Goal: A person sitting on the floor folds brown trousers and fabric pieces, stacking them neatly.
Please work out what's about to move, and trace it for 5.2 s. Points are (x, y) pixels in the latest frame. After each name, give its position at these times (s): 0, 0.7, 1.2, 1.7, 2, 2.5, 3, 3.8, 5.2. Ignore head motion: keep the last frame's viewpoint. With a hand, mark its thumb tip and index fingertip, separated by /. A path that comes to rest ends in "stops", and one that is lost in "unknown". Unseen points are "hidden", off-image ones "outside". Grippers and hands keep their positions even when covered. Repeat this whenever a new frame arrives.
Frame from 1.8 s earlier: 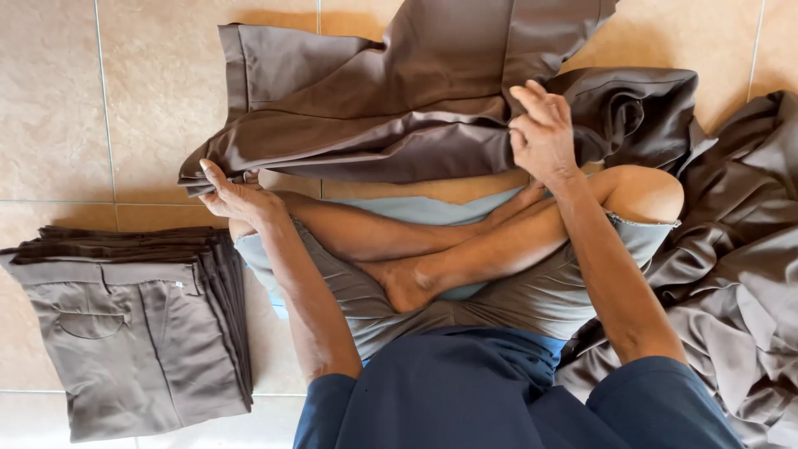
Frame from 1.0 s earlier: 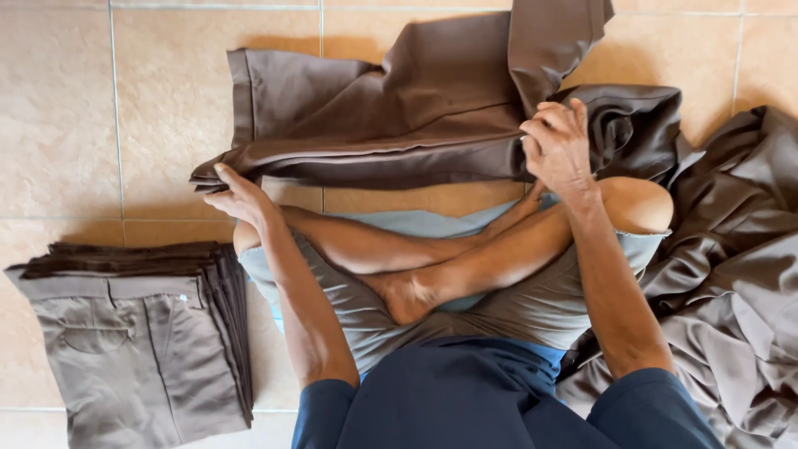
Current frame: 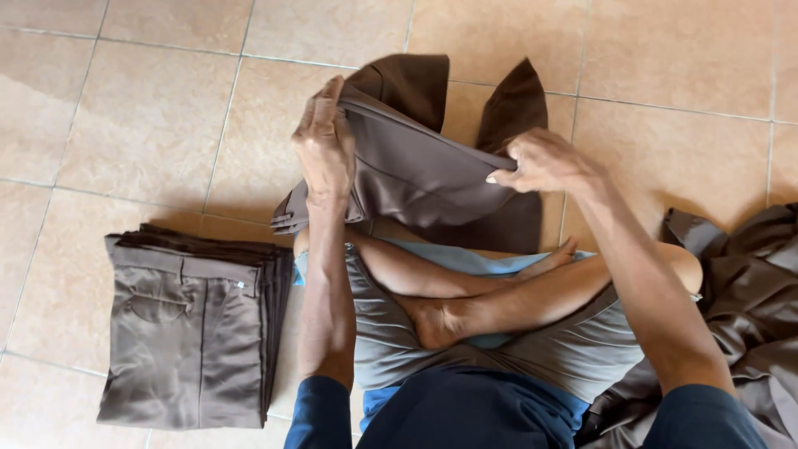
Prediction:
brown trousers: (418, 162) (409, 113) (442, 159) (441, 164) (440, 168) (426, 151) (426, 176) (396, 159) (412, 155)
left hand: (332, 115)/(338, 77) (315, 107)/(316, 69) (356, 192)/(360, 179) (394, 200)/(380, 167) (398, 209)/(377, 171) (412, 212)/(397, 174) (404, 141)/(405, 136) (366, 179)/(352, 147) (406, 211)/(410, 212)
right hand: (498, 181)/(530, 179) (607, 97)/(621, 76) (487, 234)/(500, 196) (559, 208)/(592, 196) (562, 195)/(581, 182) (547, 172)/(573, 155) (562, 193)/(575, 194) (516, 191)/(523, 197) (557, 178)/(560, 179)

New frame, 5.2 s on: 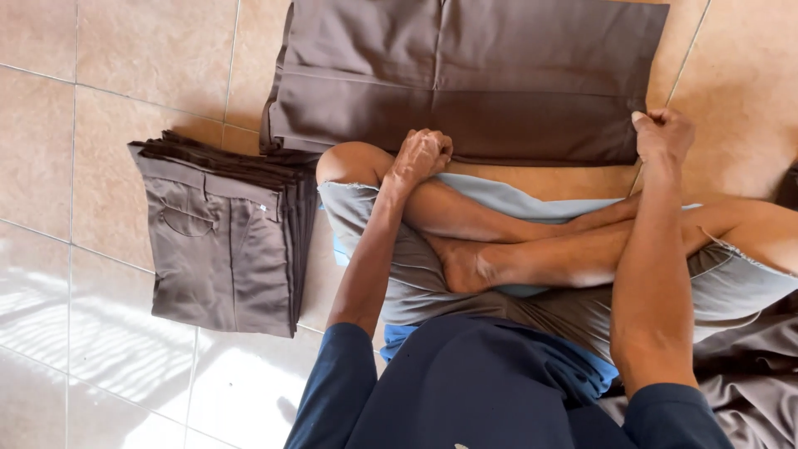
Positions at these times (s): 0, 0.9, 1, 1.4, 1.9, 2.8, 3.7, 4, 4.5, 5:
brown trousers: (455, 81) (456, 69) (453, 72) (464, 73) (472, 73) (457, 79) (461, 70) (453, 75) (465, 84) (421, 74)
left hand: (442, 156)/(446, 157) (444, 149)/(440, 132) (441, 151)/(440, 138) (436, 141)/(442, 140) (437, 136)/(443, 137) (450, 145)/(441, 146) (454, 144)/(466, 99) (460, 150)/(471, 109) (466, 156)/(481, 121) (469, 158)/(485, 124)
right hand: (640, 116)/(645, 119) (641, 124)/(652, 120) (641, 118)/(648, 124) (642, 119)/(648, 134) (647, 120)/(653, 134) (639, 134)/(649, 129) (666, 118)/(684, 108) (650, 123)/(662, 119) (656, 127)/(677, 124) (538, 92)/(560, 90)

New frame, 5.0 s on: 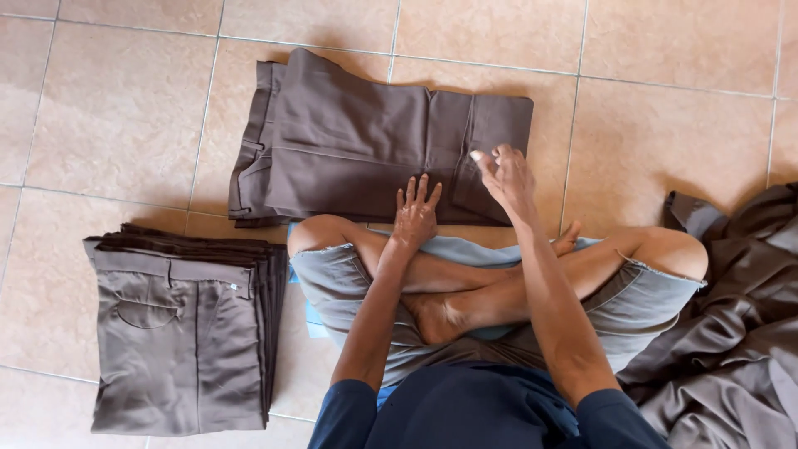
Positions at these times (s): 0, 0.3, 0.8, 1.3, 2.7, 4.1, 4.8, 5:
brown trousers: (380, 147) (383, 145) (398, 154) (411, 157) (395, 159) (424, 144) (431, 139) (434, 139)
left hand: (428, 215)/(439, 185) (433, 216)/(443, 186) (486, 230)/(493, 202) (469, 203)/(467, 196) (408, 189)/(399, 179) (446, 182)/(436, 154) (428, 213)/(428, 210) (426, 213)/(427, 213)
right hand: (479, 157)/(496, 155) (514, 180)/(534, 176) (547, 177)/(573, 174) (561, 186)/(564, 181) (555, 171)/(570, 168) (584, 179)/(597, 183) (595, 176)/(602, 183) (594, 172)/(603, 181)

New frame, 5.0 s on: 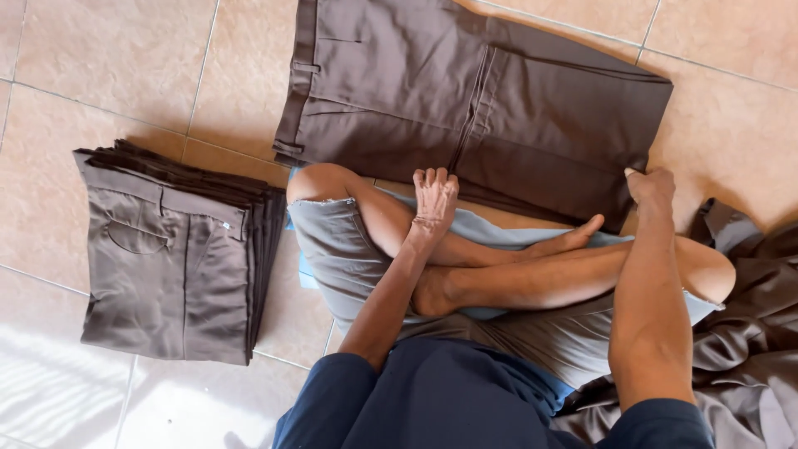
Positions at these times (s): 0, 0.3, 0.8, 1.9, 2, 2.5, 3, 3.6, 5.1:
brown trousers: (468, 110) (470, 115) (471, 113) (499, 115) (478, 108) (417, 98) (462, 107) (491, 111) (518, 91)
left hand: (448, 190)/(449, 190) (458, 191)/(457, 193) (459, 194)/(465, 192) (496, 173)/(496, 164) (487, 171)/(495, 164) (462, 168)/(471, 162) (490, 204)/(491, 209) (425, 148)/(407, 136) (573, 156)/(582, 137)
right hand: (631, 173)/(637, 183) (633, 172)/(637, 180) (632, 171)/(635, 181) (686, 63)/(701, 51) (573, 39)/(586, 26) (490, 139)/(507, 149) (541, 138)/(553, 136) (524, 148)/(553, 122) (620, 122)/(596, 123)

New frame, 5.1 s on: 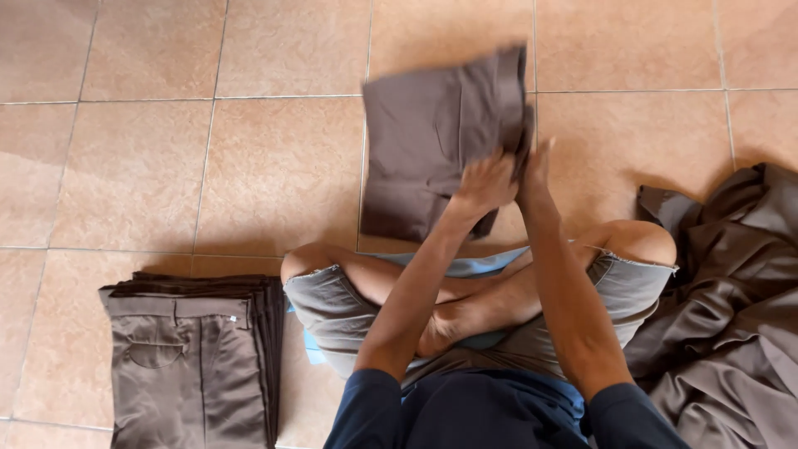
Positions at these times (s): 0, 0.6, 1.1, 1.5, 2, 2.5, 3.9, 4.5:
brown trousers: (443, 143) (455, 169) (453, 167) (456, 169) (457, 159) (480, 156) (462, 153) (429, 148)
left hand: (505, 183)/(506, 165) (381, 220)/(371, 218) (377, 214)/(370, 220) (381, 219)/(372, 222) (471, 246)/(462, 253) (379, 187)/(369, 181) (404, 207)/(394, 215) (373, 211)/(367, 216)
right hand: (533, 145)/(520, 151) (516, 196)/(534, 194) (515, 202)/(530, 203) (522, 207)/(543, 199) (490, 170)/(508, 145) (508, 174)/(524, 150) (492, 232)/(498, 232) (509, 195)/(517, 193)

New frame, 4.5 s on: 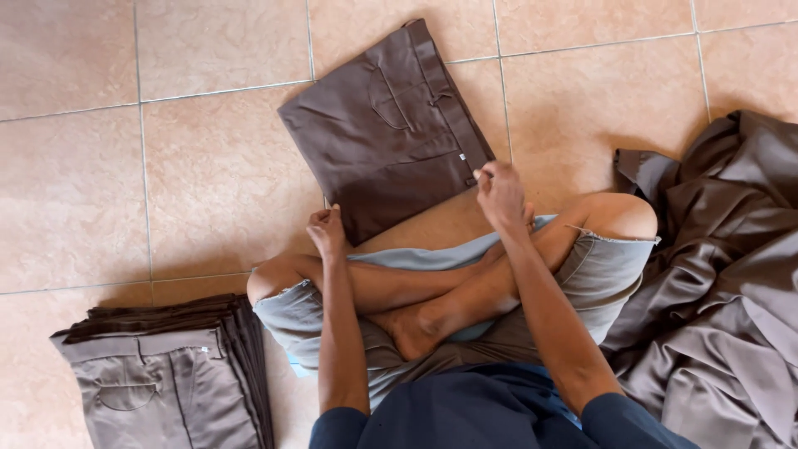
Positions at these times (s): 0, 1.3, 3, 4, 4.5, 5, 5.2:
brown trousers: (387, 135) (386, 157) (384, 155) (410, 169) (407, 160) (401, 171) (370, 173)
left hand: (337, 207)/(332, 213) (433, 233)/(421, 212) (326, 197)/(307, 183) (343, 188)/(335, 193) (339, 176)/(331, 182) (326, 188)/(314, 178) (290, 207)/(281, 196)
right hand: (475, 175)/(482, 172) (458, 199)/(460, 194) (430, 212)/(441, 216) (475, 155)/(490, 154) (473, 152)/(488, 144) (465, 143)/(466, 128) (437, 130)/(435, 111)

